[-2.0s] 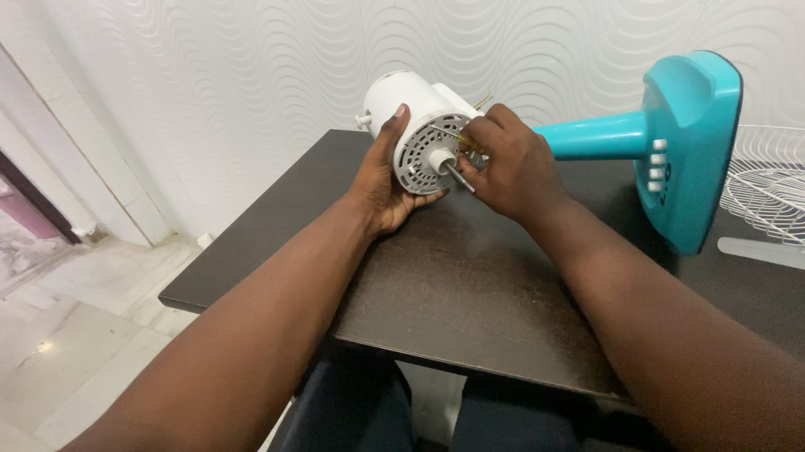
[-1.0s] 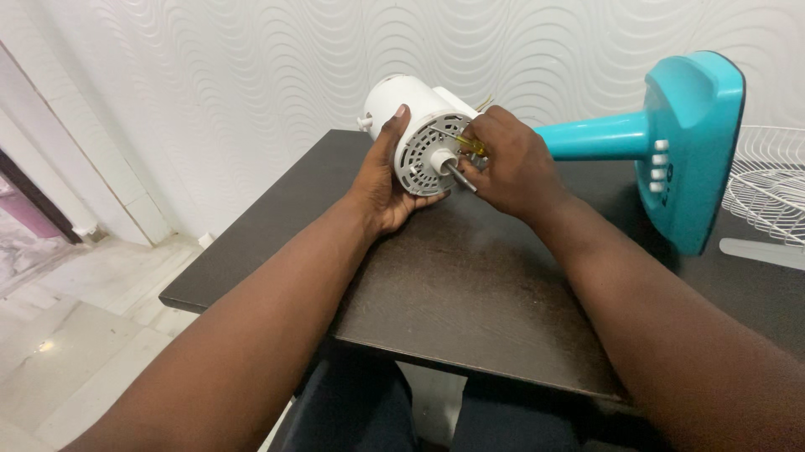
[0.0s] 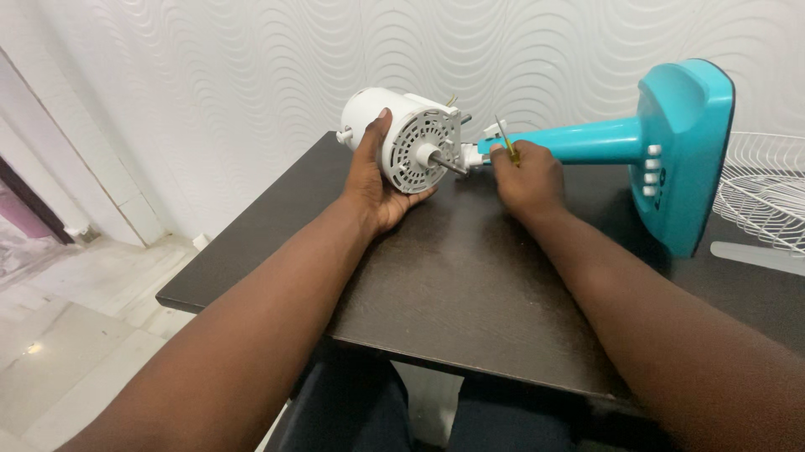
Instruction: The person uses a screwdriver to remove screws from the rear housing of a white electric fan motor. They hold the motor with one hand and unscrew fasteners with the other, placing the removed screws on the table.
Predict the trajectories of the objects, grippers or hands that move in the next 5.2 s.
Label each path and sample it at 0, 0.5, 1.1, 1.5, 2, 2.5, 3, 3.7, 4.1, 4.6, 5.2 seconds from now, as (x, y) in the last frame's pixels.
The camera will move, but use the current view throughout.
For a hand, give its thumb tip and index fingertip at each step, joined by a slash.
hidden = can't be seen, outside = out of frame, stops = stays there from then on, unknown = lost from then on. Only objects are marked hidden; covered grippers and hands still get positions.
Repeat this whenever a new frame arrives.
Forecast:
yellow-handled screwdriver: (511, 149) (539, 132) (554, 219) (562, 229) (515, 202) (499, 216) (486, 202) (446, 168) (456, 166) (461, 164) (457, 172)
small metal screw: hidden (557, 254) (557, 254) (557, 254) (557, 254) (477, 254) (465, 229) stops
left hand: (381, 113)/(412, 131) (380, 113)/(406, 135) (381, 114)/(405, 135) (381, 113)/(403, 138) (378, 113)/(403, 135) (376, 111)/(400, 136) (365, 110)/(399, 134) (355, 109)/(399, 128) (365, 108)/(394, 132) (367, 109)/(396, 134) (378, 111)/(398, 140)
right hand: (494, 147)/(506, 164) (521, 132)/(521, 162) (527, 203)/(544, 219) (539, 208)/(568, 222) (496, 176)/(512, 198) (477, 260)/(484, 249) (454, 228)/(470, 230) (452, 176)/(454, 175) (453, 173)/(457, 166) (456, 171)/(464, 160) (464, 164)/(458, 185)

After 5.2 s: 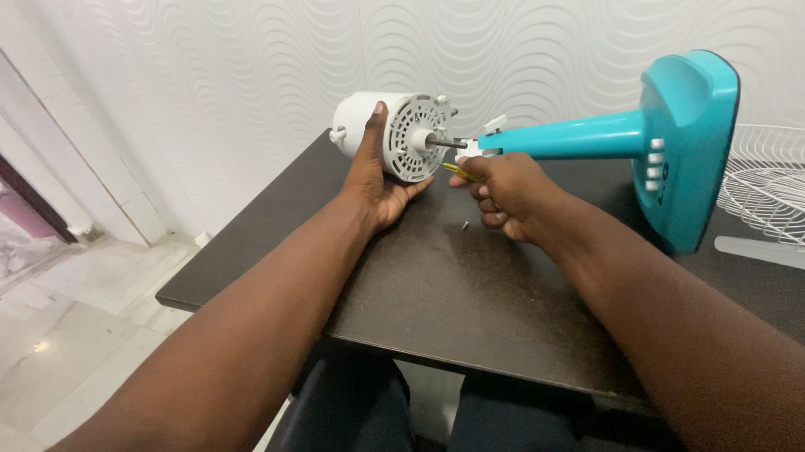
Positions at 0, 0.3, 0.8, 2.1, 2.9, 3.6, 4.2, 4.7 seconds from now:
right hand: (465, 163)/(458, 184) (450, 175)/(460, 166) (464, 149)/(453, 161) (447, 157)/(460, 187) (446, 170)/(459, 158) (445, 167)/(459, 158) (446, 159)/(467, 120) (450, 158)/(462, 129)

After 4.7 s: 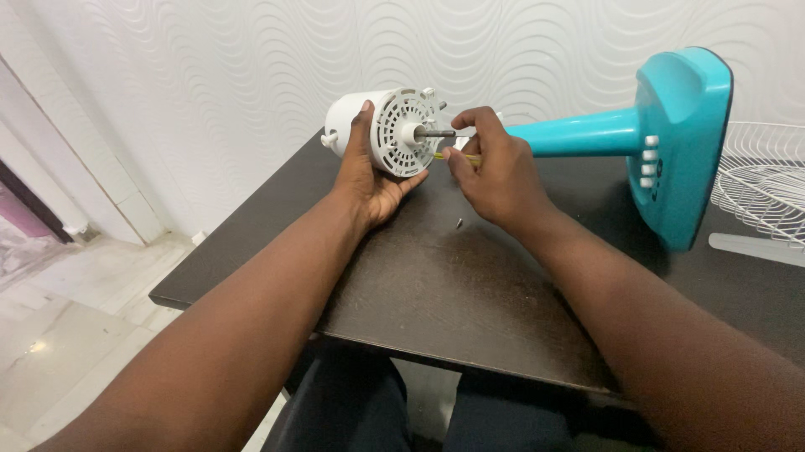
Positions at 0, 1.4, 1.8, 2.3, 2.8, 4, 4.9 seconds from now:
yellow-handled screwdriver: (458, 157) (457, 161) (452, 162) (445, 165) (455, 167) (448, 169) (462, 173)
left hand: (363, 105)/(391, 129) (367, 106)/(393, 130) (365, 105)/(394, 130) (369, 104)/(395, 134) (370, 104)/(397, 131) (379, 109)/(401, 134) (380, 111)/(401, 135)
right hand: (446, 154)/(458, 125) (445, 165)/(457, 109) (449, 163)/(455, 118) (451, 163)/(452, 130) (450, 174)/(463, 122) (459, 170)/(463, 145) (455, 179)/(461, 132)

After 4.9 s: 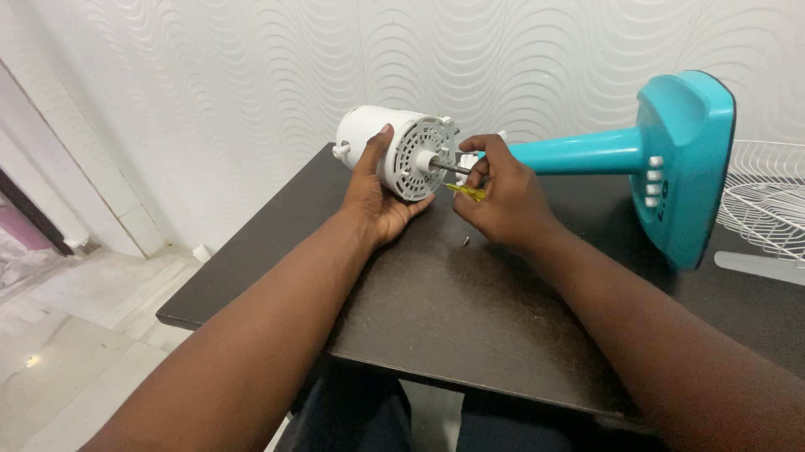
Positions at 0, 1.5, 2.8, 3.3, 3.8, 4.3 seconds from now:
yellow-handled screwdriver: (465, 191) (470, 164) stops
left hand: (385, 130)/(404, 151) (383, 118)/(429, 143) stops
right hand: (458, 197)/(465, 152) (438, 172)/(446, 173) (441, 177)/(455, 178) stops

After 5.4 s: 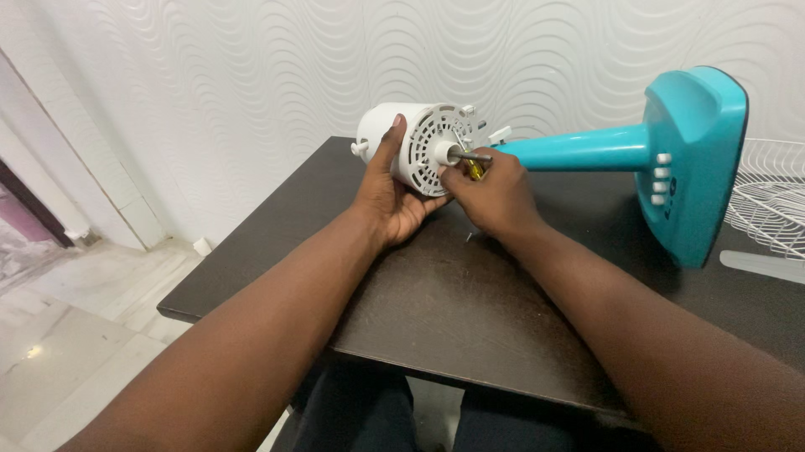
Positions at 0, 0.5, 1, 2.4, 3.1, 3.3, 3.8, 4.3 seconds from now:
white fan motor: (416, 147) (417, 147) (418, 147) (417, 147) (418, 147) (415, 148) (410, 147) (399, 146)
yellow-handled screwdriver: (470, 163) (475, 162) (473, 164) (471, 164) (473, 166) (472, 165) (471, 169) (481, 203)
left hand: (397, 118)/(431, 147) (398, 118)/(431, 144) (398, 120)/(430, 148) (397, 119)/(431, 145) (397, 120)/(431, 145) (397, 119)/(432, 145) (392, 121)/(426, 142) (391, 126)/(404, 149)
right hand: (444, 174)/(458, 178) (448, 176)/(461, 175) (450, 176)/(461, 172) (450, 178)/(461, 176) (448, 179)/(461, 177) (447, 177)/(460, 178) (451, 191)/(458, 185) (474, 232)/(476, 231)

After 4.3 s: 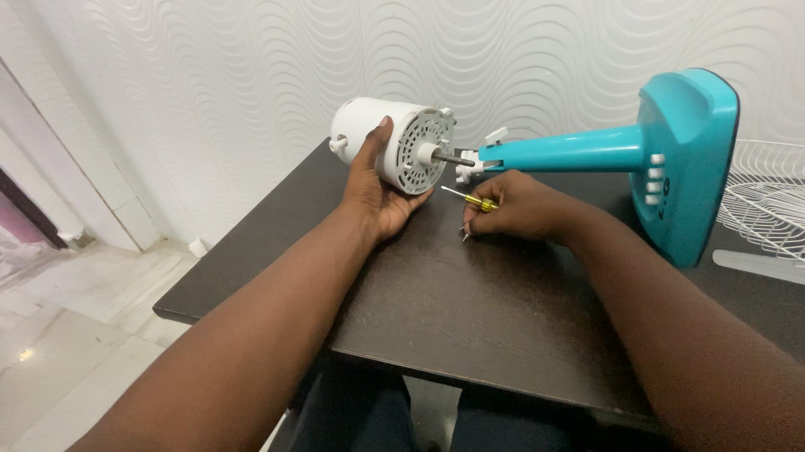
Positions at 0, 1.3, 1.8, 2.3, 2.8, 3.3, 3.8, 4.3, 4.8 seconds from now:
yellow-handled screwdriver: (477, 201) (464, 156) (473, 152) (476, 150) (469, 162) (468, 175) (457, 166) stops
left hand: (386, 123)/(399, 147) (365, 112)/(408, 134) (386, 117)/(422, 143) (395, 122)/(373, 164) (388, 126)/(364, 109) (350, 159)/(338, 123) stops
right hand: (469, 231)/(471, 229) (445, 158)/(443, 163) (453, 152)/(445, 160) (460, 152)/(452, 164) (447, 165)/(446, 173) (441, 179)/(450, 174) (467, 171)/(463, 162) (464, 170)/(461, 159) (460, 162)/(467, 159)

